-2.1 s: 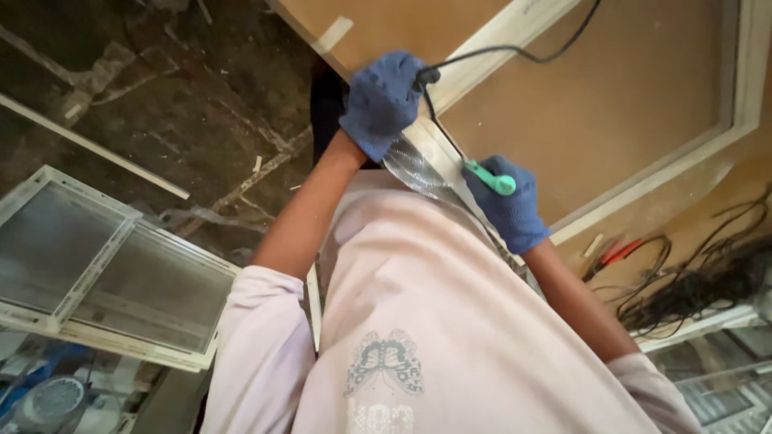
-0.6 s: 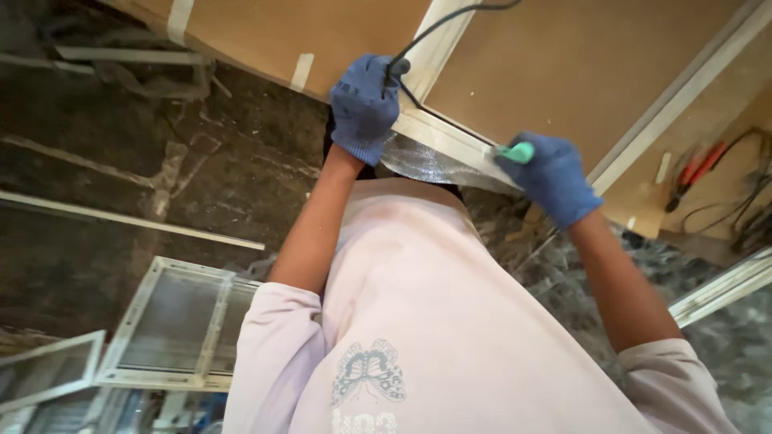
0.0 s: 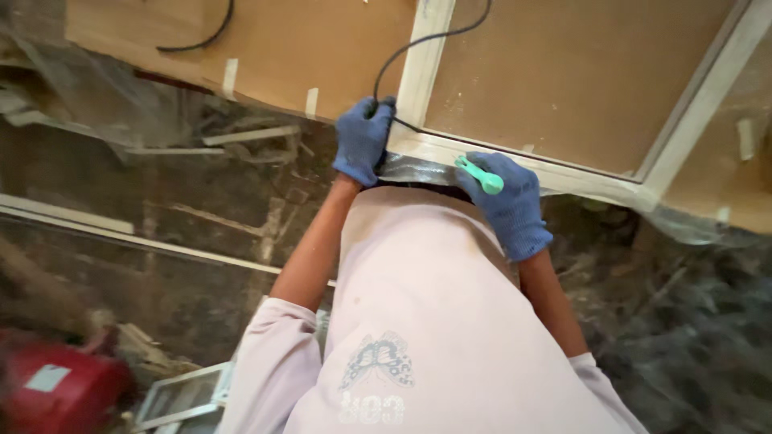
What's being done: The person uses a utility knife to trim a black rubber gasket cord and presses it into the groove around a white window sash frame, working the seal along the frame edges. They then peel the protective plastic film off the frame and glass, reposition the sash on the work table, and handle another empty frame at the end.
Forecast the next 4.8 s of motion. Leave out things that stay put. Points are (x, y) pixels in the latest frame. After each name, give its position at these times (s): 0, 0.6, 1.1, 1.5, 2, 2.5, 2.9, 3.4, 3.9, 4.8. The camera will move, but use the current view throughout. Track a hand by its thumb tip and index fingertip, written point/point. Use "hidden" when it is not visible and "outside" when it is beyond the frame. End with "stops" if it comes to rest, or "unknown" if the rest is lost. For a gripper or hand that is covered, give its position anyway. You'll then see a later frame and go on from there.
green spline roller: (480, 176) (475, 162) (482, 181) (476, 181) (478, 178) (471, 152) (483, 132) (464, 169) (445, 193) (419, 199)
black rubber gasket cord: (404, 48) (392, 37) (421, 53) (401, 62) (388, 83) (387, 90) (379, 90) (354, 60) (288, 66) (288, 66)
left hand: (389, 98)/(381, 109) (383, 55)/(379, 48) (415, 99)/(417, 74) (431, 136)/(407, 129) (432, 137)/(412, 139) (432, 138)/(412, 142) (437, 136)/(420, 116) (388, 108)/(386, 83) (365, 145)/(360, 141) (430, 168)/(415, 161)
right hand: (458, 173)/(469, 160) (438, 152)/(444, 150) (447, 162)/(450, 166) (444, 156)/(448, 158) (442, 153)/(445, 158) (439, 144)/(445, 164) (444, 128)/(456, 145) (439, 154)/(451, 156) (448, 179)/(449, 157) (439, 178)/(443, 168)

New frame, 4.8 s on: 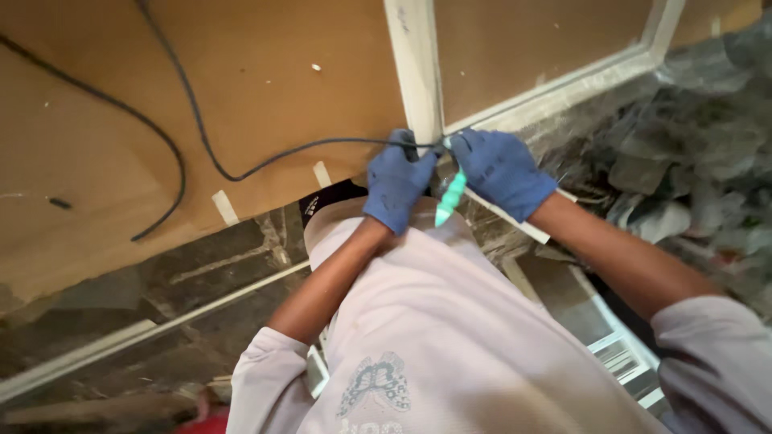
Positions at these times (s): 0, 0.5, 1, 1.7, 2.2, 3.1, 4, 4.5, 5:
green spline roller: (452, 190) (451, 197) (474, 158) (467, 161) (456, 154) (453, 155) (440, 155) (442, 161) (438, 149)
black rubber gasket cord: (259, 165) (314, 105) (440, 17) (438, 12) outside outside outside outside outside
left hand: (438, 150)/(415, 148) (450, 148)/(436, 145) (449, 63)/(435, 50) (452, 70)/(441, 62) (453, 75)/(442, 70) (442, 74)/(438, 70) (425, 23)/(414, 16) (426, 36)/(417, 26) (419, 53)/(415, 50)
right hand: (458, 159)/(456, 147) (447, 168)/(450, 153) (446, 153)/(447, 147) (444, 153)/(448, 158) (432, 150)/(441, 161) (431, 145)/(439, 149) (422, 139)/(434, 145) (424, 150)/(432, 154) (415, 128)/(428, 138)

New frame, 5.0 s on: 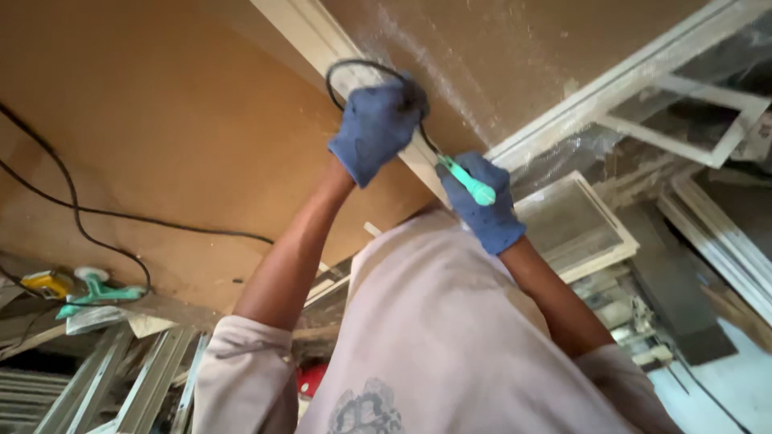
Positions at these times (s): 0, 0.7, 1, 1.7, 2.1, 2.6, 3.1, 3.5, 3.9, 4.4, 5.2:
white window frame with mesh: (482, 58) (482, 58) (535, 53) outside outside outside outside stops
green spline roller: (467, 181) (482, 189) (526, 192) (583, 112) (596, 146) (681, 225) (548, 133) (497, 94) (495, 89) (501, 99) hidden
black rubber gasket cord: (368, 64) (358, 24) (339, 70) (348, 123) (348, 123) (348, 123) (341, 99) (318, 194) (289, 184) stops
left hand: (422, 108)/(419, 105) (410, 72)/(403, 63) (395, 77)/(383, 70) (430, 136)/(396, 139) (506, 166)/(494, 127) (493, 172)/(481, 162) (374, 83)/(373, 99) (287, 195)/(282, 205) (414, 136)/(386, 114) (458, 182)/(466, 147) (459, 174)/(472, 155)
right hand: (441, 167)/(455, 172) (457, 180)/(467, 178) (491, 199)/(487, 191) (533, 140)/(524, 131) (547, 170)/(538, 159) (601, 213)/(595, 192) (493, 150)/(493, 132) (462, 120)/(474, 106) (456, 117)/(475, 109) (461, 119)/(476, 113) unknown

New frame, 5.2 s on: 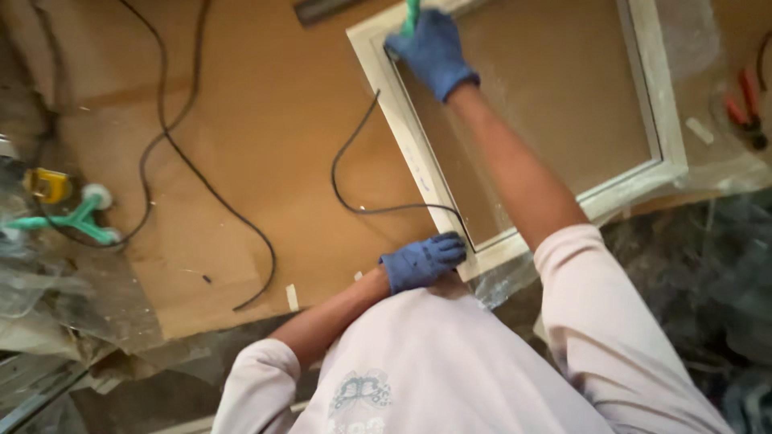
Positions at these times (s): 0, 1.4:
black rubber gasket cord: (344, 203) (412, 114)
left hand: (446, 274)/(461, 262) (388, 10)/outside

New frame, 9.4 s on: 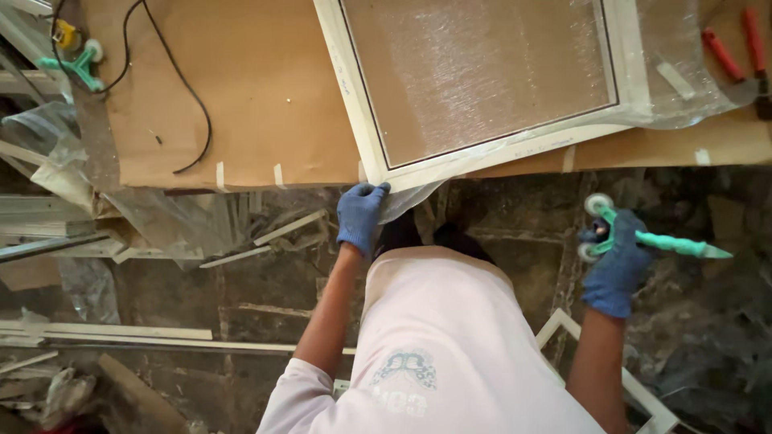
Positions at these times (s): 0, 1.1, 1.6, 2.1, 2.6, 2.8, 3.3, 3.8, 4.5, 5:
white window frame with mesh: (482, 66) (509, 54) (519, 53) (484, 69) (415, 71) (417, 71) (458, 93) (429, 95) (393, 132) (393, 132)
green spline roller: (645, 236) (331, 143) (241, 81) stops
black rubber gasket cord: (388, 166) (388, 166) (388, 166) (388, 166) (388, 166) (388, 166) (388, 166) (327, 141) (320, 157) (335, 157)
cream-handled utility knife: (675, 81) (675, 81) (675, 81) (675, 81) (675, 81) outside hidden hidden (376, 208) (374, 209)
left hand: (386, 186)/(381, 195) (329, 141)/(336, 140) (323, 37)/(302, 21) (289, 137)/(268, 121) (286, 187)/(264, 175) (299, 192)/(276, 179) (325, 199)/(306, 190) (347, 187)/(341, 183) (352, 207)/(348, 191) (349, 202)/(345, 190)
right hand: (622, 215)/(616, 215) (431, 187)/(444, 165) (684, 159)/(667, 171) (632, 124)/(618, 117) (614, 45)/(590, 58) outside unknown

